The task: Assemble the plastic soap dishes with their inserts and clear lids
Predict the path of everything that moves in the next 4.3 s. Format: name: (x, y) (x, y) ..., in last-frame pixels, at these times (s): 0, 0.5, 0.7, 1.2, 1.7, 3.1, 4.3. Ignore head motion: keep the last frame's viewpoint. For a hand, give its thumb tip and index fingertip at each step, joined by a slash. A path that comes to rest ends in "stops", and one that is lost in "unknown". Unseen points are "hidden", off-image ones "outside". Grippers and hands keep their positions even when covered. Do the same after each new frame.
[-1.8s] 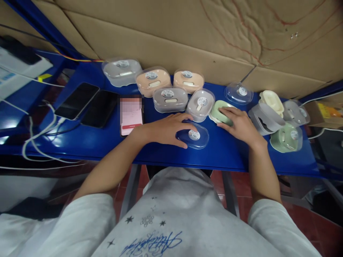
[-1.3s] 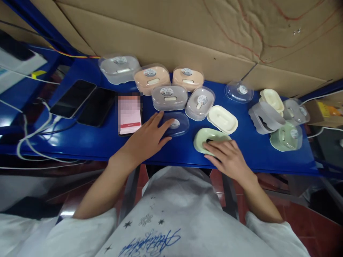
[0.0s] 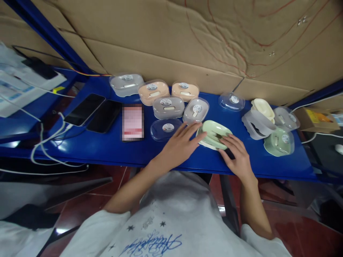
green slotted soap dish insert: (215, 134) (202, 139) (198, 142) (198, 143) (189, 142) (225, 123) (220, 110)
cream soap dish base: (210, 146) (196, 150) (190, 153) (186, 154) hidden hidden hidden
clear lid with sticker: (166, 129) (163, 133) (164, 133) (165, 133) (180, 137) (225, 119) (221, 107)
grey slotted soap dish insert: (262, 119) (262, 119) (262, 119) (262, 119) (262, 119) (262, 119) (178, 137)
left hand: (195, 143)/(203, 135) (166, 146)/(171, 135) (166, 146)/(170, 136) (167, 144)/(172, 134) (176, 149)/(180, 141) (179, 156)/(184, 147) (168, 150)/(175, 144)
right hand: (219, 151)/(217, 138) (209, 156)/(202, 146) (209, 156)/(195, 150) (197, 158)/(185, 152) (186, 158)/(181, 155) (226, 137)/(233, 123) (252, 119)/(255, 112)

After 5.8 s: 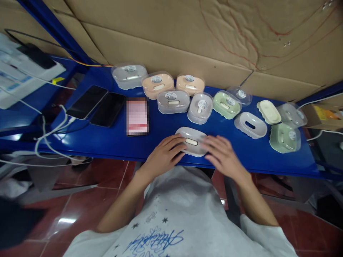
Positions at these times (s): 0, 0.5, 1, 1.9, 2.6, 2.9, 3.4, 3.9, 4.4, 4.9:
grey slotted soap dish insert: (191, 141) (190, 140) (191, 140) (189, 140) (191, 114) (180, 84) stops
clear lid with sticker: (240, 96) (241, 96) (255, 110) (190, 137) (192, 110) (181, 78) stops
grey slotted soap dish insert: (251, 125) (251, 125) (251, 125) (251, 125) (251, 125) (251, 125) (253, 126) (234, 135) (191, 141) (188, 132)
cream soap dish base: (269, 112) (269, 112) (269, 112) (269, 112) (269, 112) (269, 112) (269, 112) (269, 112) (262, 108) (203, 144)
left hand: (183, 152)/(188, 148) (180, 152)/(185, 149) (181, 150)/(186, 146) (184, 152)/(184, 135) (178, 146)/(169, 124) (178, 146)/(179, 130) (181, 148)/(184, 140) (185, 152)/(189, 142) (190, 158)/(186, 146) (180, 151)/(181, 140)
right hand: (209, 152)/(203, 142) (240, 106)/(246, 90) (253, 113)/(262, 105) (199, 154)/(192, 143) (198, 130)/(192, 114) (185, 100)/(185, 77) (224, 123)/(222, 108) (226, 148)/(228, 134) (258, 115)/(264, 111) (215, 155)/(211, 145)

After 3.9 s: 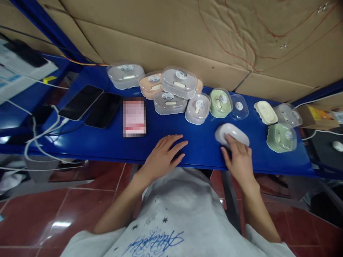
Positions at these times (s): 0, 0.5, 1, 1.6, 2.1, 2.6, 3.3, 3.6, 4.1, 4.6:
grey slotted soap dish insert: (232, 136) (190, 142) (186, 134) (184, 143) (189, 142) (188, 149) (186, 150) (205, 132) (202, 145) (187, 144)
cream soap dish base: (266, 112) (259, 109) (201, 145) (184, 144) (189, 142) (189, 148) (195, 146) (198, 146) (202, 145) (187, 144)
clear lid with sticker: (238, 107) (238, 107) (238, 107) (238, 107) (237, 109) (205, 139) (188, 148) (206, 128) (209, 130) (219, 136)
left hand: (183, 154)/(188, 144) (188, 160)/(184, 148) (178, 153)/(179, 142) (185, 158)/(183, 150) (181, 153)/(185, 145) (183, 157)/(181, 133) (183, 158)/(184, 136) (182, 156)/(182, 135) (209, 175)/(206, 152) (181, 160)/(186, 152)
right hand: (224, 149)/(226, 135) (255, 116)/(260, 112) (214, 156)/(209, 146) (197, 152)/(188, 145) (231, 119)/(239, 109) (215, 154)/(214, 140) (197, 162)/(191, 153) (216, 141)/(218, 129) (211, 133)/(211, 121) (225, 148)/(227, 139)

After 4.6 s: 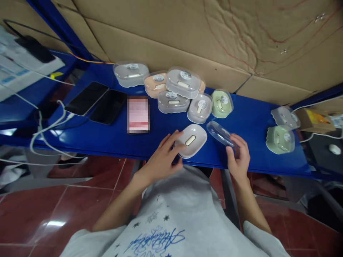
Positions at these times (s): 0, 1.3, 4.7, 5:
grey slotted soap dish insert: (191, 141) (190, 146) (217, 88) (217, 88)
clear lid with sticker: (221, 134) (192, 144) (219, 83) (219, 83)
green slotted soap dish insert: (280, 140) (280, 140) (280, 140) (246, 138)
clear lid with sticker: (284, 137) (284, 137) (284, 137) (249, 136)
left hand: (184, 158)/(189, 149) (184, 159)/(187, 141) (187, 152)/(190, 148) (187, 152)/(190, 147)
right hand: (226, 147)/(228, 138) (202, 159)/(193, 152) unknown

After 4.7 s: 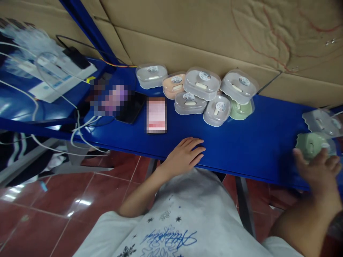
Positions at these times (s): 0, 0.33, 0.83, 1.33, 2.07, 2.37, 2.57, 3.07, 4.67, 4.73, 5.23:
green slotted soap dish insert: (314, 146) (272, 148) (214, 150) (215, 149) (262, 133) stops
clear lid with sticker: (318, 143) (276, 145) (225, 139) (255, 130) (255, 130) (255, 130) (255, 130) (255, 130) hidden hidden hidden
cream soap dish base: hidden hidden (214, 151) (215, 149) (216, 147) (216, 146) (216, 146) (215, 146) (217, 140) stops
grey slotted soap dish insert: (322, 124) (322, 124) (322, 124) (322, 124) (322, 124) (313, 122) (285, 116) (277, 111) (274, 94) (275, 95) (294, 108)
clear lid with sticker: (325, 121) (325, 121) (325, 121) (325, 121) (325, 121) (317, 119) (292, 111) (297, 105) hidden hidden hidden
cream soap dish base: hidden hidden hidden hidden hidden hidden (290, 128) hidden (296, 121) stops
left hand: (202, 155)/(205, 152) (202, 156)/(205, 151) (206, 163)/(212, 151) (204, 158)/(211, 143) (204, 157)/(207, 150) (204, 156)/(207, 150) (204, 156)/(206, 150) (204, 156)/(206, 149) (223, 160)/(236, 151) (225, 158)/(236, 149) (194, 94)/(194, 79)

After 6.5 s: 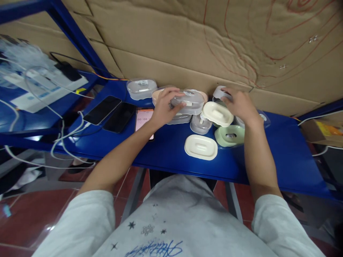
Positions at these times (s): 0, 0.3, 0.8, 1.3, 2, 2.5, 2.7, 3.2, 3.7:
grey slotted soap dish insert: (189, 104) (189, 105) (192, 107) (189, 99) (180, 88) stops
cream soap dish base: hidden hidden hidden (191, 109) (182, 100) (182, 104) stops
clear lid with sticker: (188, 99) (192, 100) (224, 101) (215, 101) stops
grey slotted soap dish insert: (222, 94) (233, 103) stops
cream soap dish base: (217, 114) (222, 116) (235, 122) stops
grey slotted soap dish insert: (200, 125) (200, 125) (200, 125) (200, 125) (200, 125) (205, 124) (205, 122) (208, 111) (212, 118)
clear lid with sticker: (202, 121) (202, 121) (202, 121) (200, 121) (203, 118) (207, 119) (207, 118) (211, 106) (224, 103)
grey soap dish with clear lid: (180, 118) (180, 118) (180, 118) (180, 118) (180, 118) (182, 117) (181, 116) (185, 117) (187, 118)
left hand: (185, 103)/(183, 96) (189, 108)/(185, 90) (190, 115)/(191, 110) (185, 104)/(184, 101) (179, 122)/(183, 112) (188, 126)/(186, 123) (184, 132)/(187, 126) (186, 123)/(190, 119) (186, 124)/(193, 122)
right hand: (222, 98)/(220, 88) (196, 111)/(193, 96) (242, 93)/(239, 89) (197, 129)/(195, 116) (204, 126)/(200, 126) (201, 136)/(199, 124) (202, 133)/(198, 124) (208, 112)/(200, 103) (227, 114)/(225, 108)

